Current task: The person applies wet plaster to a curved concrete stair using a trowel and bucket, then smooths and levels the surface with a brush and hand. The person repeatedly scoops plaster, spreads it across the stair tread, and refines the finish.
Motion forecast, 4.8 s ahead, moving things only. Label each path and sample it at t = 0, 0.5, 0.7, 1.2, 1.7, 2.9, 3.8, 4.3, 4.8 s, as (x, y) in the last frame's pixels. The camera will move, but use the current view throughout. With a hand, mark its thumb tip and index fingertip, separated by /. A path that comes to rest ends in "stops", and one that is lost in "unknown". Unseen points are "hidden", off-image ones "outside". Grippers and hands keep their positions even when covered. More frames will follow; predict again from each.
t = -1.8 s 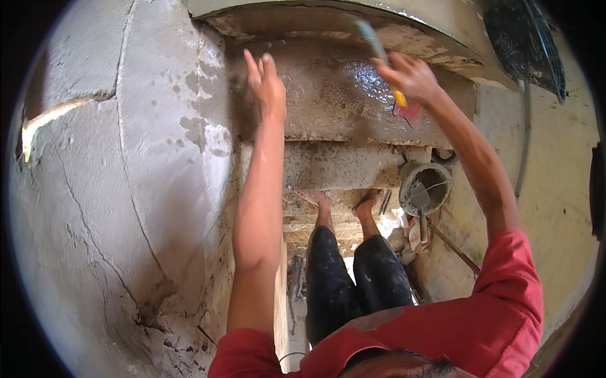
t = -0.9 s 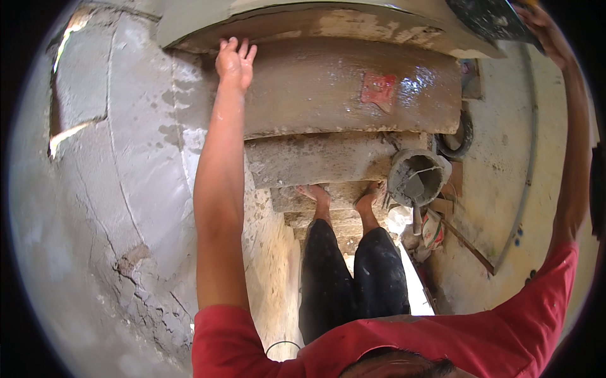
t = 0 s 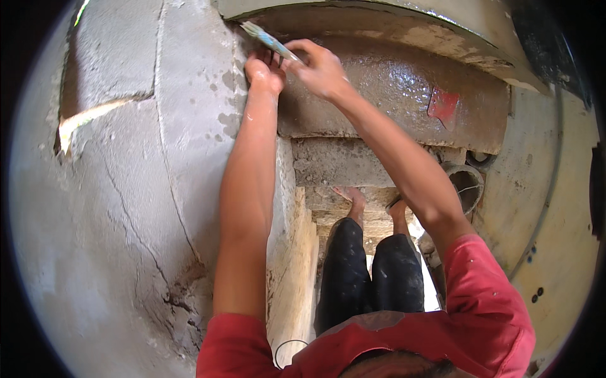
paintbrush with blue band and yellow handle: (272, 43) (440, 65) (306, 57) (546, 126) hidden (473, 71) (514, 99) (510, 94) (507, 90)
left hand: (253, 48)/(263, 44) (262, 34)/(272, 32) (256, 35)/(266, 34) (266, 38)/(272, 41) (322, 36)/(325, 42) (363, 20)/(372, 29) (388, 20)/(390, 30) (397, 33)/(397, 40) (400, 36)/(400, 42)
right hand: (297, 61)/(298, 46) (416, 70)/(424, 72) (312, 72)/(319, 68) (540, 140)/(543, 136) unknown

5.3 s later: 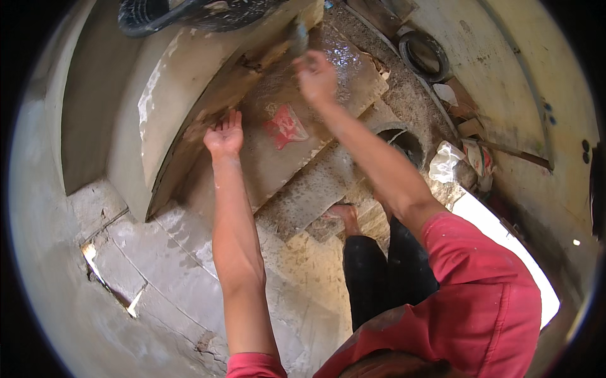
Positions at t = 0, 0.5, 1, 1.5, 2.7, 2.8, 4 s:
paintbrush with blue band and yellow handle: (301, 43) (338, 31) (225, 142) (216, 132) (285, 19) (271, 67) (252, 97)
right hand: (298, 62)/(308, 55) (337, 46)/(343, 37) (240, 150)/(243, 139) (220, 152)/(226, 144) (306, 12)/outside (294, 107)/(288, 72) (257, 118)/(260, 103)

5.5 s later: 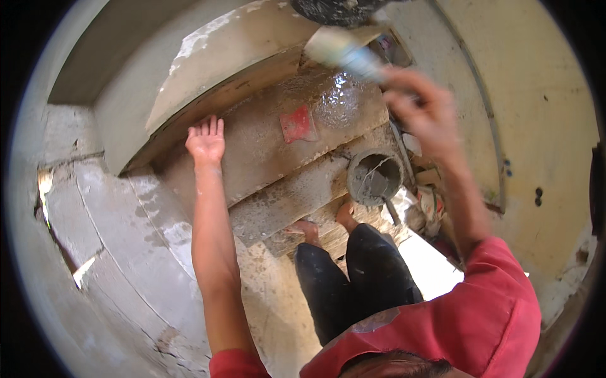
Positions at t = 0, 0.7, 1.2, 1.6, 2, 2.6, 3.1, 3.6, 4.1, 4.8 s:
paintbrush with blue band and yellow handle: (365, 65) (362, 57) (362, 54) (371, 54) (219, 134) (202, 136) (170, 178) (337, 81) (350, 3) outside
left hand: (187, 127)/(197, 121) (215, 123)/(220, 120) (201, 112)/(204, 115) (185, 125)/(190, 128) (159, 151)/(169, 148) (155, 170)/(163, 165) (163, 173)/(168, 165) (162, 163)/(168, 158) (198, 123)/(203, 123) (246, 90)/(244, 93)
right hand: (382, 94)/(379, 74) outside (357, 69)/(357, 65) (359, 70)/(360, 69) (232, 147)/(236, 137) (198, 155)/(204, 149) (179, 179)/(182, 167) (316, 95)/(319, 91) (361, 43)/(363, 24) (438, 15)/(430, 4)

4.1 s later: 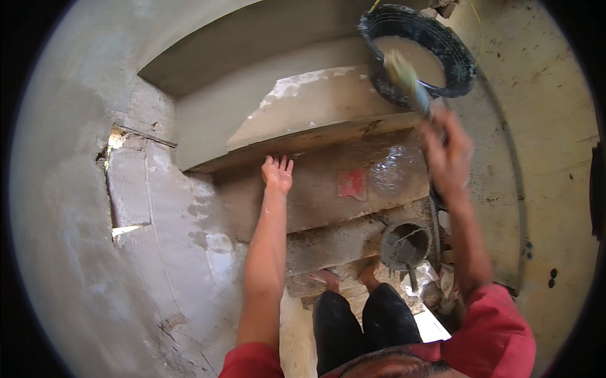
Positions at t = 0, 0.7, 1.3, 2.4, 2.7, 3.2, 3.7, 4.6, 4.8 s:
paintbrush with blue band and yellow handle: (417, 94) (473, 93) (429, 140) (349, 155) (273, 167) (363, 149) (344, 154) (425, 210) (430, 228)
left hand: (267, 156)/(269, 157) (316, 141)/(312, 143) (292, 145)/(287, 147) (219, 168)/(221, 166) (220, 179)/(221, 180) (223, 168)/(224, 167) (253, 156)/(255, 153) (352, 194)/(329, 187) (345, 190)/(325, 188)
right hand: (419, 129)/(423, 113) (479, 110)/(475, 98) (419, 157)/(427, 148) (340, 173)/(340, 161) (265, 188)/(271, 175) (356, 169)/(359, 154) (351, 174)/(351, 165) (425, 232)/(430, 215) (430, 247)/(436, 231)

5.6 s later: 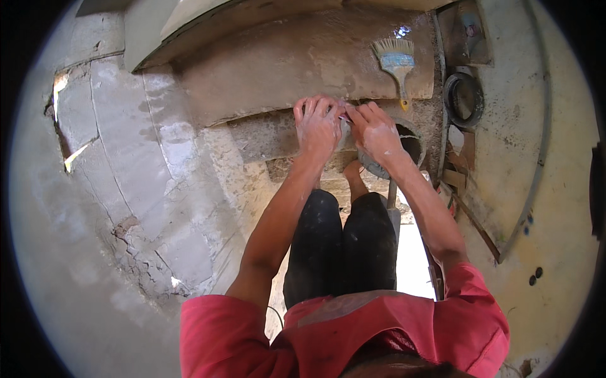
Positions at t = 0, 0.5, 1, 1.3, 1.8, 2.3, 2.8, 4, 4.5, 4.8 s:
flat red plastic scraper: (341, 108) (301, 75) (253, 62) (338, 54) (235, 66) (328, 135) (390, 74) (369, 38) stops
left hand: (335, 118)/(339, 108) (281, 158)/(280, 156) (257, 159)/(254, 160) (250, 170)/(246, 172) (265, 172)/(266, 175) (272, 190)/(270, 192) (323, 168)/(319, 164) (388, 110)/(407, 103) (373, 151)/(382, 148) (367, 155)/(381, 152)
right hand: (363, 127)/(351, 105) (306, 88)/(309, 76) (261, 72)/(263, 66) (326, 71)/(331, 61) (233, 84)/(232, 71) (329, 148)/(332, 143) (421, 85)/(423, 74) (444, 83)/(446, 107) (439, 133)/(429, 123) unknown

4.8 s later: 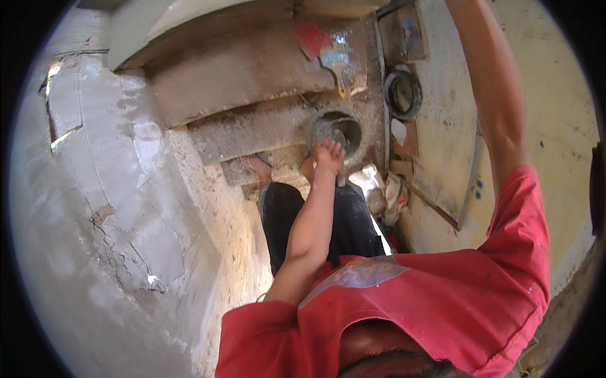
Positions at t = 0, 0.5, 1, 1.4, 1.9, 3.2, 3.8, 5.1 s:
small gray plaster bucket: (335, 134) (335, 134) (335, 134) (335, 134) (335, 133) (270, 131) stops
plaster-coated metal trowel: (341, 170) (341, 170) (341, 170) (341, 170) (339, 155) (288, 149) (280, 149) (281, 131)
left hand: (314, 141)/(326, 139) (316, 105)/(329, 98) (194, 17)/(208, 8) (216, 49)/(217, 48) (315, 139)/(299, 127) (260, 146)/(256, 148) (255, 144)/(250, 143) (257, 140)/(250, 140)
right hand: outside outside outside (249, 32)/(234, 22) (336, 166)/(347, 166) (312, 168)/(309, 155) (297, 165)/(300, 158) (303, 133)/(310, 140)

